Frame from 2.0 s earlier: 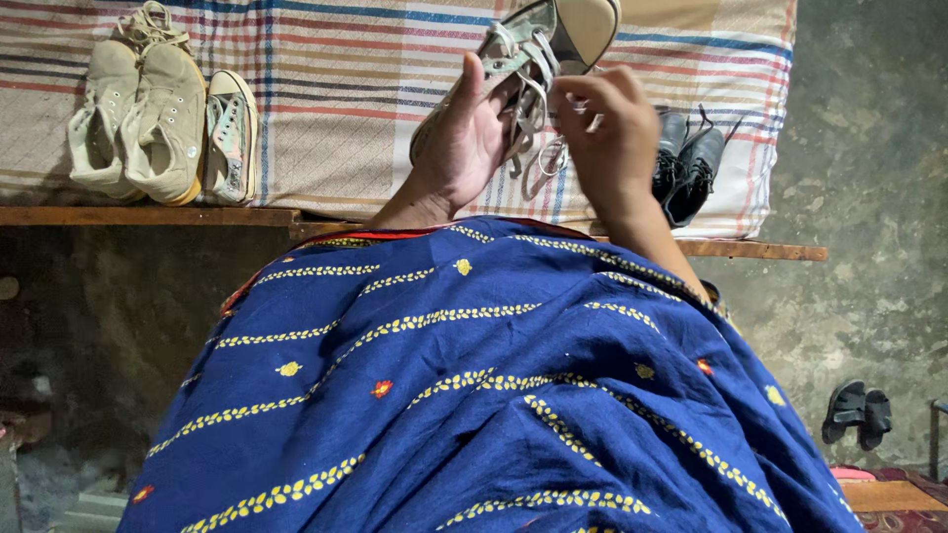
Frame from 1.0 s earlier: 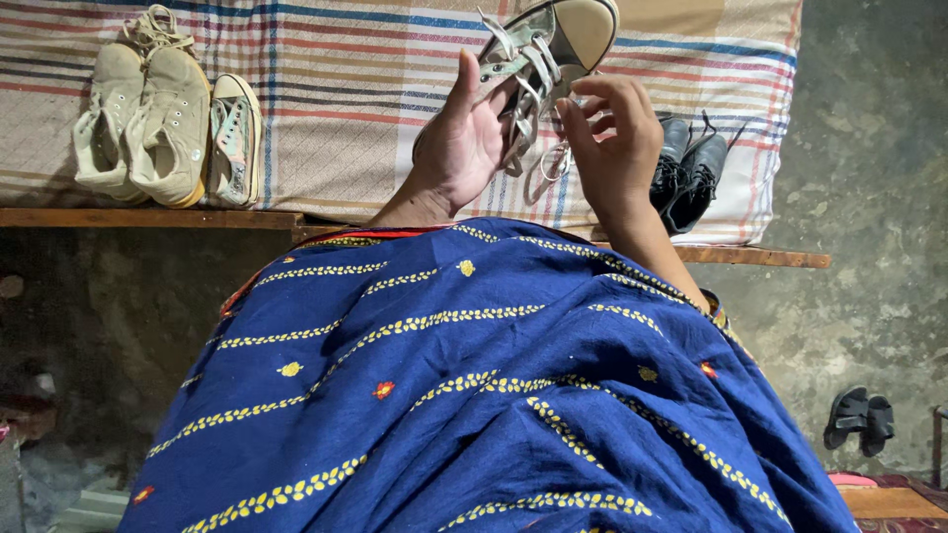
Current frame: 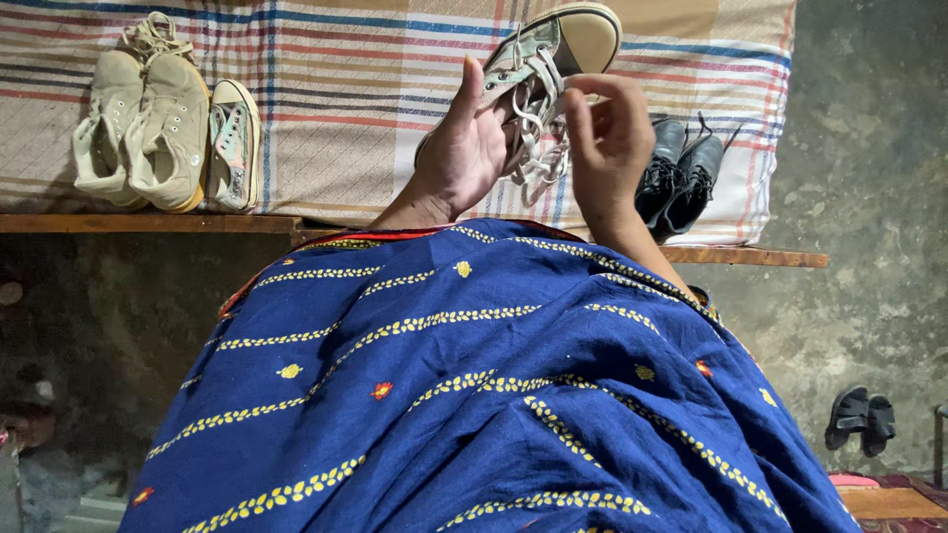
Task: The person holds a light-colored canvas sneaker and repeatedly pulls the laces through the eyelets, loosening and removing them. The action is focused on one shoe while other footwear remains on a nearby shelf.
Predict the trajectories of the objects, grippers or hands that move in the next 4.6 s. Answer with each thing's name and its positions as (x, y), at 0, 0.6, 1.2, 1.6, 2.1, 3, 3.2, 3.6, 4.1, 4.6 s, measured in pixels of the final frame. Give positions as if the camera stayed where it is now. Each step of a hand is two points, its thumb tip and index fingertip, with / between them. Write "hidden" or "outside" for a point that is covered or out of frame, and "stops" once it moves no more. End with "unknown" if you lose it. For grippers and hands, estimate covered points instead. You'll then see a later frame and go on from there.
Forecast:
grey-green canvas sneaker: (529, 81) (527, 86) (520, 99) (521, 82) (522, 70) (527, 65) (529, 68) (527, 78) stops
white shoelace: (538, 86) (539, 79) (536, 89) (529, 74) (536, 68) (541, 59) (546, 68) (545, 76) (537, 70) (549, 72)
left hand: (461, 63)/(538, 59) (476, 82)/(552, 78) (482, 100)/(543, 94) (484, 103)/(548, 85) (435, 66)/(518, 51) (450, 65)/(524, 47) (474, 80)/(542, 68) (469, 80)/(528, 69) (455, 70)/(522, 68) (452, 70)/(521, 70)
right hand: (560, 97)/(571, 85) (532, 116)/(536, 106) (525, 120)/(537, 106) (523, 95)/(531, 87) (576, 105)/(572, 106) (550, 111)/(560, 103) (550, 99)/(564, 90) (563, 92)/(566, 100) (550, 104)/(555, 95) (582, 83)/(585, 86)

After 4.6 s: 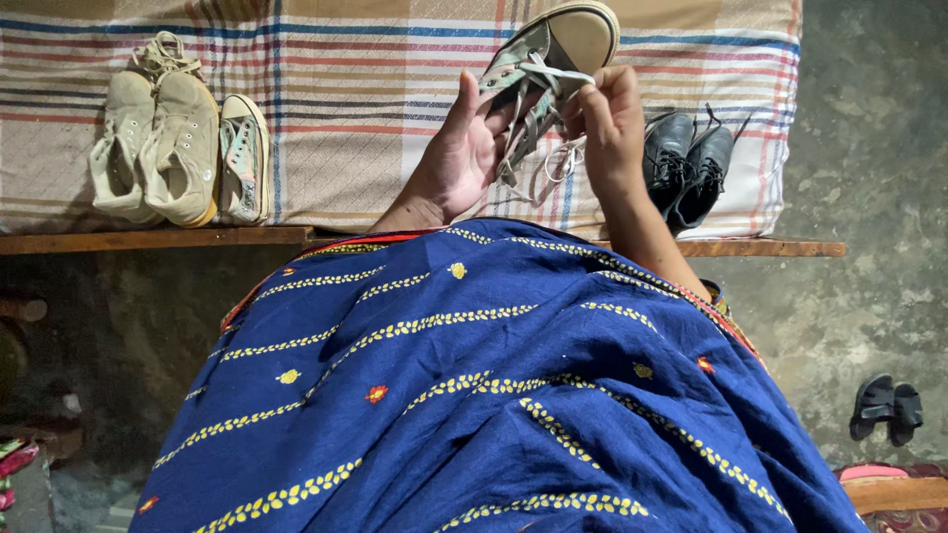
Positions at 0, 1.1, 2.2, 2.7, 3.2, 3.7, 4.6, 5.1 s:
grey-green canvas sneaker: (533, 81) (493, 49) (492, 58) (486, 52) (481, 65) (488, 54) stops
white shoelace: (554, 74) (523, 51) (523, 55) (530, 75) (485, 40) (505, 57) (519, 78) (520, 86)
left hand: (458, 78)/(526, 73) (407, 43)/(485, 47) (408, 42)/(488, 57) (404, 39)/(474, 44) (447, 75)/(482, 75) (425, 50)/(481, 56) (410, 46)/(474, 53) (411, 45)/(476, 53)
right hand: (588, 83)/(592, 86) (540, 74)/(538, 68) (560, 71)/(557, 68) (521, 111)/(533, 89) (515, 53)/(518, 33) (512, 103)/(528, 90) (515, 102)/(530, 74) (520, 96)/(526, 90)

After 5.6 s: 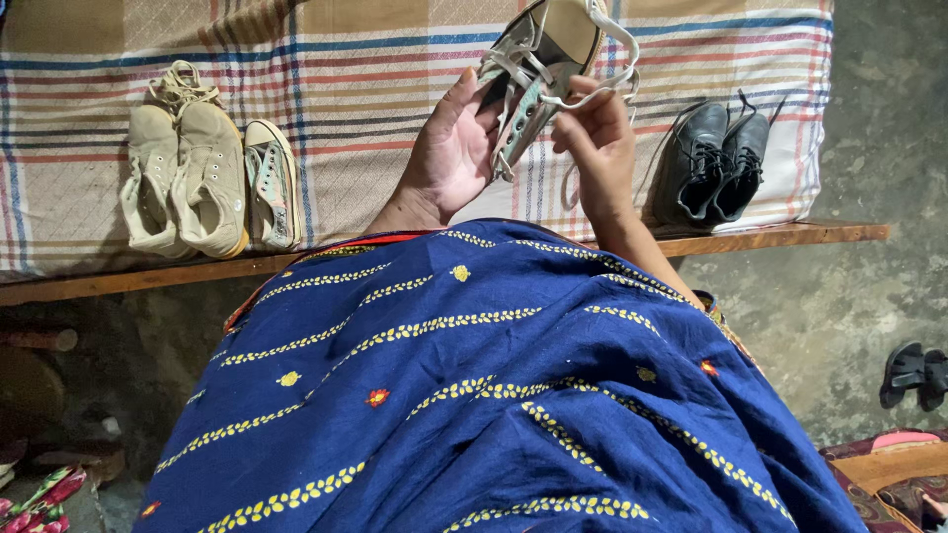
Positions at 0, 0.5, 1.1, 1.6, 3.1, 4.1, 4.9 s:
white shoelace: (570, 98) (576, 106) (561, 86) (560, 78) (560, 90) (562, 95) (556, 79)
left hand: (466, 77)/(516, 67) (475, 79)/(521, 70) (471, 79)/(518, 68) (473, 85)/(521, 77) (475, 85)/(519, 81) (471, 85)/(521, 80) (472, 81)/(527, 84)
right hand: (566, 116)/(578, 86) (562, 119)/(565, 113) (560, 116)/(568, 87) (584, 110)/(581, 105) (563, 133)/(576, 99) (568, 124)/(577, 88) (591, 98)/(583, 96)

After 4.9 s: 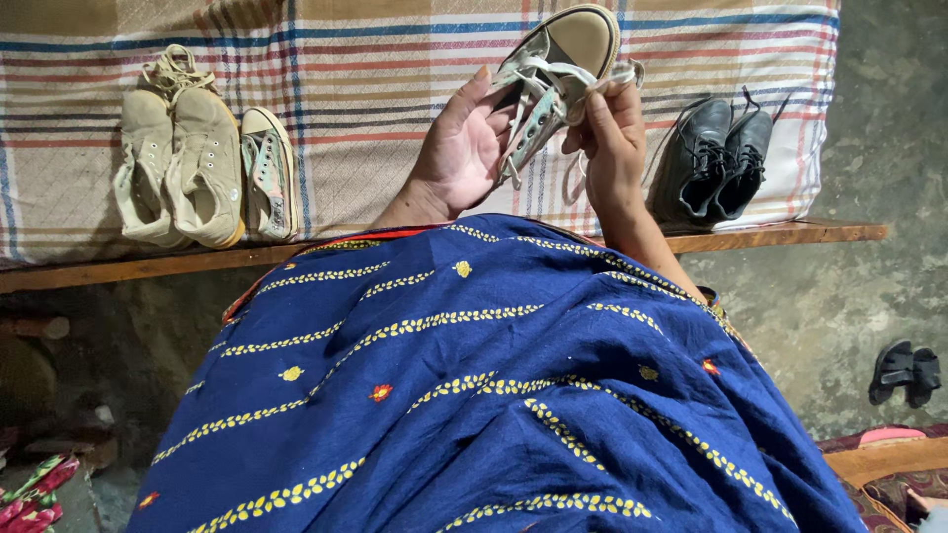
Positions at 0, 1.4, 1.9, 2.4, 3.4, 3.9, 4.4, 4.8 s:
grey-green canvas sneaker: (539, 86) (539, 91) (539, 96) (548, 133) (532, 91) (527, 89) (534, 87) (527, 90)
white shoelace: (563, 74) (570, 89) (560, 89) (560, 102) (532, 88) (539, 68) (532, 90) (539, 69)
left hand: (479, 74)/(533, 78) (487, 84)/(533, 76) (498, 92)/(538, 92) (534, 133)/(550, 126) (488, 89)/(539, 86) (510, 97)/(554, 108) (489, 84)/(541, 79) (509, 97)/(547, 124)
right hand: (598, 93)/(590, 91) (594, 116)/(592, 105) (574, 127)/(588, 124) (548, 55)/(556, 16) (520, 148)/(536, 139) (534, 124)/(545, 103) (529, 148)/(518, 146) (525, 117)/(540, 95)

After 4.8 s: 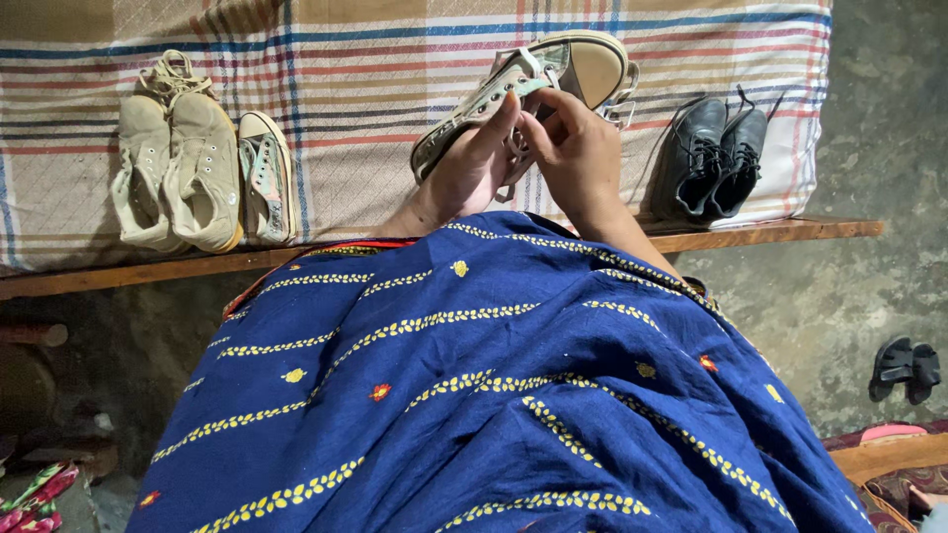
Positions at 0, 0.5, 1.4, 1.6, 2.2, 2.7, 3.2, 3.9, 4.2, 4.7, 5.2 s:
grey-green canvas sneaker: (521, 92) (527, 92) (525, 76) stops
white shoelace: (533, 71) (540, 71) (528, 91) (537, 91) (532, 60) (531, 76) (532, 89) (534, 61) (523, 82) (540, 81) (529, 82)
left hand: (504, 99)/(542, 125) (504, 103)/(556, 109) (469, 71)/(533, 59) (473, 80)/(523, 59) (496, 92)/(547, 80) (489, 91)/(541, 76) (478, 86)/(545, 74) (491, 98)/(543, 86) (472, 84)/(539, 71) (482, 92)/(545, 75) (472, 89)/(536, 74)
right hand: (520, 119)/(535, 97) (525, 124)/(529, 112) (531, 143)/(545, 150) (563, 100)/(589, 86) (522, 111)/(536, 85) (532, 129)/(526, 122) (535, 131)/(532, 123) (519, 113)/(527, 92) (523, 151)/(522, 141) (546, 117)/(557, 99) (533, 143)/(518, 137)

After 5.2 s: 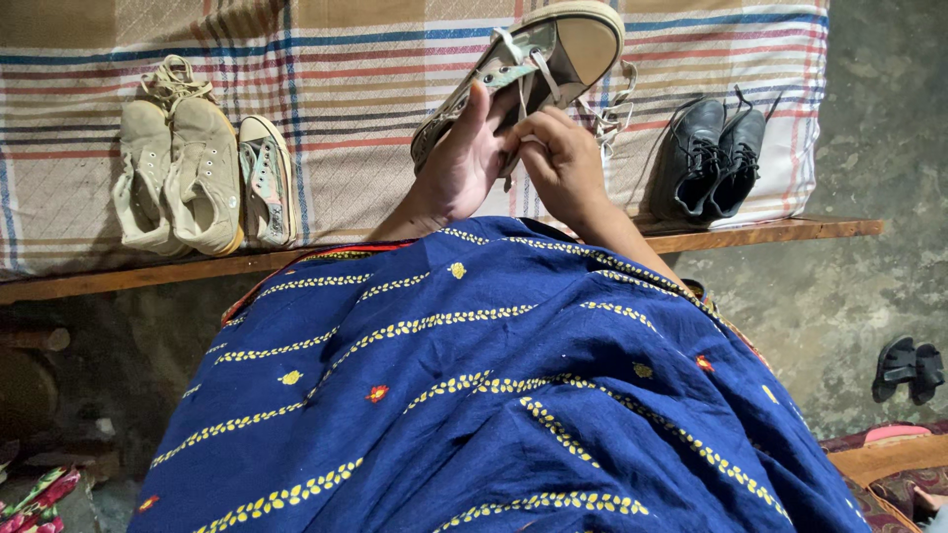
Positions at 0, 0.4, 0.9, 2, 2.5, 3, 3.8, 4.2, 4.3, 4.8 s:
white shoelace: (526, 83) (526, 86) (528, 69) (528, 96) (530, 70) (532, 92) (541, 60) (537, 52) (531, 69) (531, 85)
left hand: (469, 89)/(533, 75) (465, 87)/(525, 62) (476, 81)/(544, 81) (459, 85)/(509, 56) (480, 94)/(544, 81) (476, 89)/(540, 75) (506, 112)/(563, 104) (501, 110)/(556, 98) (493, 103)/(551, 100) (489, 99)/(546, 86)
right hand: (531, 143)/(516, 137) (535, 143)/(526, 135) (523, 108)/(538, 86) (532, 140)/(550, 141) (529, 110)/(530, 91) (532, 149)/(531, 143) (535, 103)/(542, 99) (532, 105)/(538, 105) (524, 130)/(532, 126) (544, 98)/(543, 77)

